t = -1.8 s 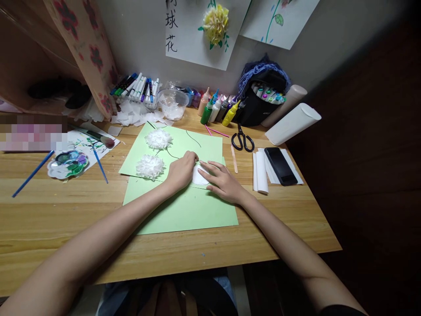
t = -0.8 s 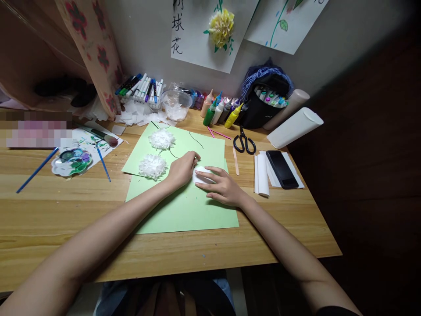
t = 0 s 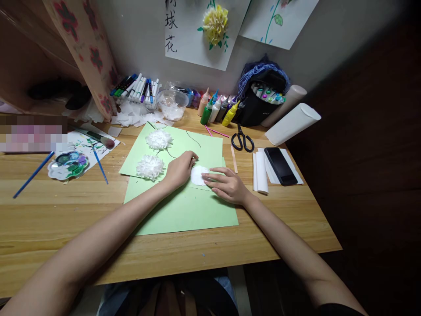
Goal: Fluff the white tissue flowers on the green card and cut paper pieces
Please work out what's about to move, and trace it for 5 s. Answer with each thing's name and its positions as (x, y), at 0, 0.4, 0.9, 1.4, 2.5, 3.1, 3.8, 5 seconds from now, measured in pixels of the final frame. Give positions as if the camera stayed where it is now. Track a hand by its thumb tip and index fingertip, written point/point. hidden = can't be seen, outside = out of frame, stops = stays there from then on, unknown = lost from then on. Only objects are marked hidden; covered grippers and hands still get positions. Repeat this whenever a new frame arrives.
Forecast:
left hand: (192, 159)/(196, 160) (202, 168)/(198, 160) (213, 181)/(201, 162) (209, 175)/(202, 158) (210, 171)/(199, 155) (195, 159)/(194, 151) (191, 158)/(193, 153) (184, 157)/(192, 152)
right hand: (213, 188)/(203, 182) (221, 179)/(210, 178) (220, 175)/(211, 169) (220, 172)/(212, 159) (218, 173)/(213, 160) (220, 180)/(208, 175) (216, 181)/(205, 175) (206, 170)/(197, 162)

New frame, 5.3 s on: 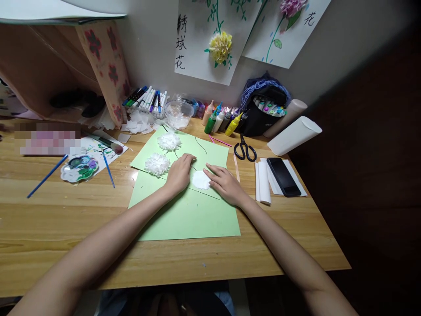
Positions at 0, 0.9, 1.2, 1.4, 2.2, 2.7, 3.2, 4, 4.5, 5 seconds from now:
right hand: (210, 181)/(202, 169) (213, 184)/(207, 173) (212, 188)/(205, 175) (212, 186)/(206, 173) (210, 183)/(202, 171) (203, 188)/(196, 174) (199, 191)/(193, 176) (199, 190)/(192, 178) stops

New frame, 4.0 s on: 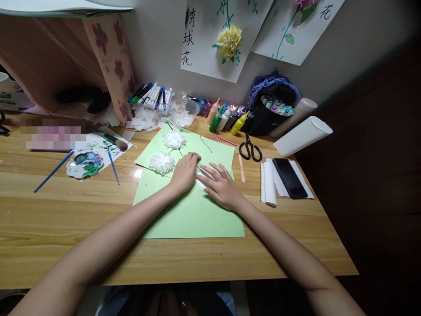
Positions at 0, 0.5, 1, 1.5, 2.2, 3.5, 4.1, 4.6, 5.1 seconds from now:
left hand: (195, 167)/(201, 159) (194, 167)/(201, 159) (195, 165)/(202, 159) (205, 168)/(202, 159) (209, 175)/(203, 158) (202, 163)/(203, 155) stops
right hand: (203, 189)/(196, 177) (204, 189)/(197, 176) (203, 187)/(198, 174) (206, 183)/(203, 168) (209, 187)/(210, 163) (200, 184)/(204, 161) (203, 182)/(206, 160) (207, 178)/(207, 161) (210, 173)/(207, 161)

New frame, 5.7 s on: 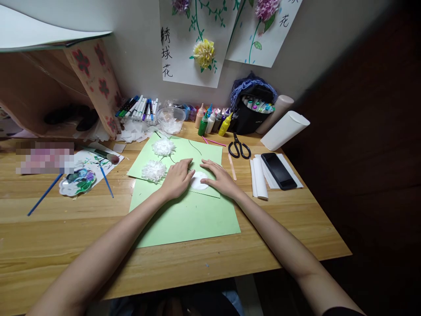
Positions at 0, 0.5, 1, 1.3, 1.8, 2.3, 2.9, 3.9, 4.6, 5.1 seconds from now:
left hand: (194, 170)/(194, 160) (193, 170)/(194, 160) (200, 171)/(190, 159) (203, 172)/(191, 158) (202, 172)/(192, 157) (194, 169)/(193, 159) (200, 170)/(193, 158) (190, 164)/(189, 160) (194, 167)/(193, 161) (132, 163)/(131, 161)
right hand: (200, 179)/(199, 166) (203, 173)/(198, 165) (208, 170)/(200, 166) (207, 171)/(201, 166) (204, 172)/(200, 164) (207, 173)/(205, 161) (204, 173)/(207, 157) (209, 186)/(199, 175) (212, 189)/(199, 185) (211, 185)/(199, 177)

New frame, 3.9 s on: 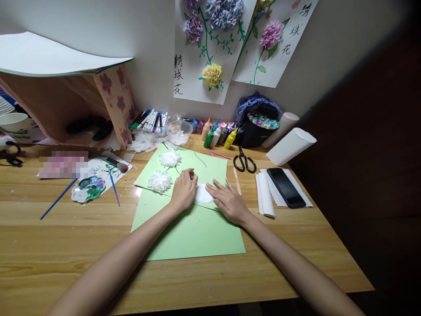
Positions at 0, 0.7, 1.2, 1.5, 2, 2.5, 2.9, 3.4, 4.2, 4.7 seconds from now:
green card with white tissue flowers: (184, 176) (184, 176) (184, 176) (184, 176) (189, 176) (198, 169) (213, 195) (202, 199) (197, 205) (189, 208)
left hand: (195, 177)/(195, 172) (199, 180)/(199, 174) (140, 173)/(139, 171) (144, 174)/(144, 174) (150, 182)/(149, 179) (151, 189)/(148, 189) unknown
right hand: (213, 200)/(204, 188) (217, 203)/(204, 198) (216, 200)/(204, 190) (220, 187)/(215, 175) (232, 181)/(227, 177) (256, 173)/(229, 184) (262, 177)/(247, 178) (242, 188)/(236, 182) (235, 190)/(229, 186) (239, 182)/(236, 179)

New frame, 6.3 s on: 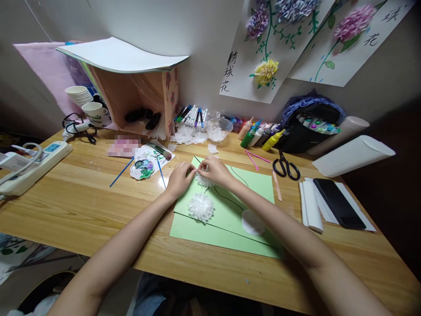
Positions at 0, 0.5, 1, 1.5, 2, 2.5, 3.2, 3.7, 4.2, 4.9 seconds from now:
green card with white tissue flowers: (227, 201) (227, 201) (227, 201) (227, 201) (229, 189) (227, 176) (224, 172) (224, 169) (225, 165) (227, 168)
left hand: (197, 170)/(195, 173) (190, 165)/(191, 167) (216, 119)/(217, 119) (192, 146)/(192, 146) unknown
right hand: (199, 170)/(200, 172) (214, 163)/(207, 163) (273, 179)/(267, 181) (281, 183)/(276, 183) (277, 185)/(279, 181) (275, 175)/(268, 172) (259, 191)/(261, 178) (260, 189)/(258, 181) (262, 187)/(258, 181) (263, 183)/(258, 183)

